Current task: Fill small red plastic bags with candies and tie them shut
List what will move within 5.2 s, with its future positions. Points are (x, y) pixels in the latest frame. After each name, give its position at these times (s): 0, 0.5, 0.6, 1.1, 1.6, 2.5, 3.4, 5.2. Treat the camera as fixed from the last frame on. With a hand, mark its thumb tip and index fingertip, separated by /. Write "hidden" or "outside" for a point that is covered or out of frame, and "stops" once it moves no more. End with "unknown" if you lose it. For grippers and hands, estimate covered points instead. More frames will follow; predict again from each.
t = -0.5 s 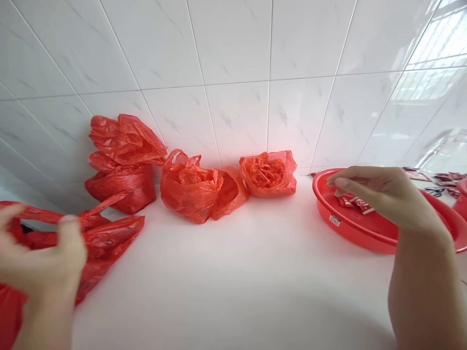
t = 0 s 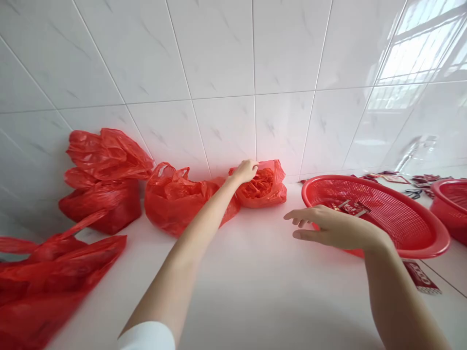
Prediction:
red bag stuffed with crumpled bags: (263, 185) (263, 192) (264, 193) (268, 185) (268, 194) (269, 195) (260, 188) (260, 188)
small red plastic bag: hidden hidden hidden hidden hidden (256, 158) (267, 213) (263, 246)
left hand: (256, 169)/(260, 171) (270, 184)/(264, 181) (272, 182)/(267, 179) (259, 154)/(258, 150) (258, 179)/(259, 171) (240, 159)/(247, 160) (210, 194)/(218, 188) (239, 250)/(245, 256)
right hand: (293, 232)/(285, 222) (281, 225)/(267, 200) (279, 222)/(264, 197) (273, 214)/(272, 190) (274, 207)/(277, 186) (277, 188)/(278, 175) (301, 204)/(284, 193) (286, 242)/(277, 243)

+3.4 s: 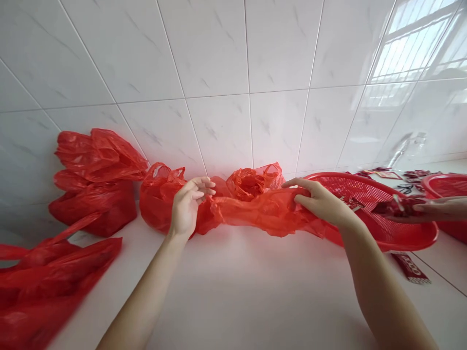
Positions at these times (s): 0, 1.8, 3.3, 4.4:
small red plastic bag: (263, 211) (261, 244) (262, 235) (262, 235)
handful of red wrapped candies: hidden hidden (356, 216) (342, 209)
left hand: (206, 194)/(213, 187) (236, 248)/(243, 254) (292, 297)/(300, 297) outside
right hand: (296, 201)/(280, 191) (282, 239)/(274, 240) (337, 215)/(333, 189) (327, 211)/(338, 206)

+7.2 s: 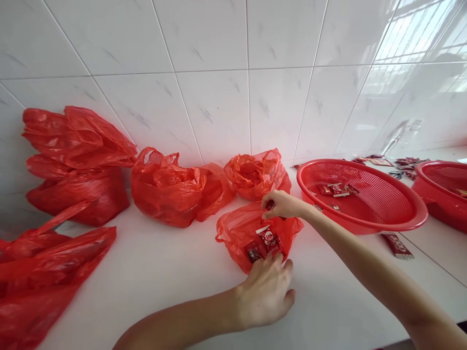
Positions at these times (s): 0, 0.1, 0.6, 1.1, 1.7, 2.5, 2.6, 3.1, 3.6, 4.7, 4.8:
handful of red wrapped candies: (266, 237) (266, 237) (274, 229) (264, 238) (261, 242) (262, 222) stops
left hand: (293, 290)/(289, 274) (293, 287)/(290, 263) (273, 239)/(270, 247) (247, 224)/(255, 224) (244, 252)/(260, 255) (265, 227)/(266, 210) (264, 224)/(267, 210) (265, 215)/(265, 218) (266, 213)/(267, 213) (266, 211)/(266, 217) (265, 211)/(266, 217)
right hand: (265, 218)/(264, 214) (265, 222)/(263, 217) (278, 225)/(265, 219) (282, 226)/(271, 218) (266, 251)/(257, 233) (270, 222)/(266, 218) (270, 220)/(269, 220) (268, 218)/(271, 228) (267, 223)/(272, 232) (265, 233)/(269, 239) (264, 235)/(268, 241)

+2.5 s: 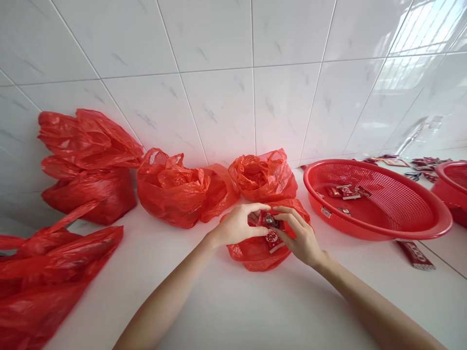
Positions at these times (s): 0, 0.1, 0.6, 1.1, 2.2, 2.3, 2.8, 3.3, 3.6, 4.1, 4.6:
small red plastic bag: (264, 239) (264, 239) (264, 239) (264, 239) (264, 239) (264, 239) (264, 239) (264, 235) (265, 233) (267, 225) (269, 224)
left hand: (270, 230)/(271, 212) (268, 228)/(272, 213) (270, 219)/(270, 222) (271, 217)/(272, 216) (271, 215)/(271, 221) (270, 215)/(270, 220) (270, 216)/(270, 222) (253, 223)/(255, 225) (240, 225)/(249, 215) (233, 225)/(229, 221) (231, 210)/(239, 199)
right hand: (275, 226)/(271, 221) (275, 224)/(274, 223) (273, 222)/(276, 233) (272, 227)/(278, 236) (270, 238)/(274, 244) (269, 240)/(273, 246) (269, 238)/(271, 247) (282, 220)/(278, 223) (288, 218)/(285, 202) (305, 197)/(303, 188) (312, 184)/(310, 179)

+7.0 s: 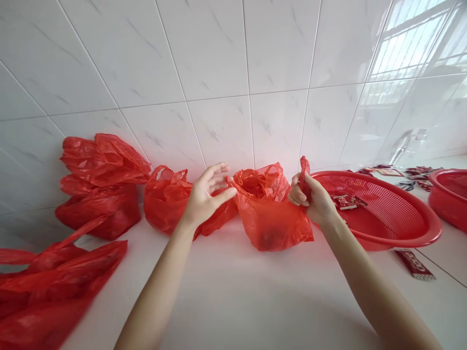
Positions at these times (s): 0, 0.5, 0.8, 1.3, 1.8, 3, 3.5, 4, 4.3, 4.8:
small red plastic bag: (274, 222) (280, 223) (269, 219) (271, 228) (270, 231) (268, 235) (267, 235) (267, 234) (268, 235) (265, 238)
left hand: (237, 189)/(228, 168) (257, 197)/(251, 188) (240, 181)/(238, 184) (255, 191)/(247, 194) (269, 176)/(265, 190) (257, 198)/(256, 210) (241, 197)/(235, 212) (249, 195)/(245, 210) (249, 197)/(241, 214) (249, 195)/(235, 217)
right hand: (299, 170)/(294, 184) (301, 168)/(296, 185) (312, 161)/(305, 180) (287, 189)/(283, 192) (254, 213)/(261, 213) (263, 199)/(264, 195) (271, 196)/(273, 203) (264, 199)/(269, 199) (264, 199)/(267, 200) (273, 191)/(278, 199)

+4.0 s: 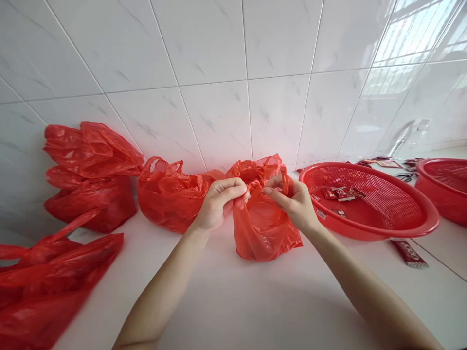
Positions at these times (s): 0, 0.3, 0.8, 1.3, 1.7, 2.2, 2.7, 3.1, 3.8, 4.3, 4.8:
small red plastic bag: (266, 227) (267, 228) (264, 231) (264, 223) (266, 225) (272, 225) (270, 223) (270, 224) (273, 215) stops
left hand: (248, 187)/(243, 202) (247, 189)/(239, 206) (248, 187)/(233, 209) (248, 167)/(250, 170) (279, 179)/(276, 185) (283, 197)/(282, 184) unknown
right hand: (263, 191)/(269, 191) (263, 190)/(266, 192) (272, 182)/(278, 191) (272, 185)/(267, 186) (269, 199)/(268, 198) (291, 169)/(280, 183) (292, 175)/(285, 178) (283, 178)/(286, 184) (291, 166)/(296, 182) (287, 169)/(287, 184) (274, 182)/(297, 195)

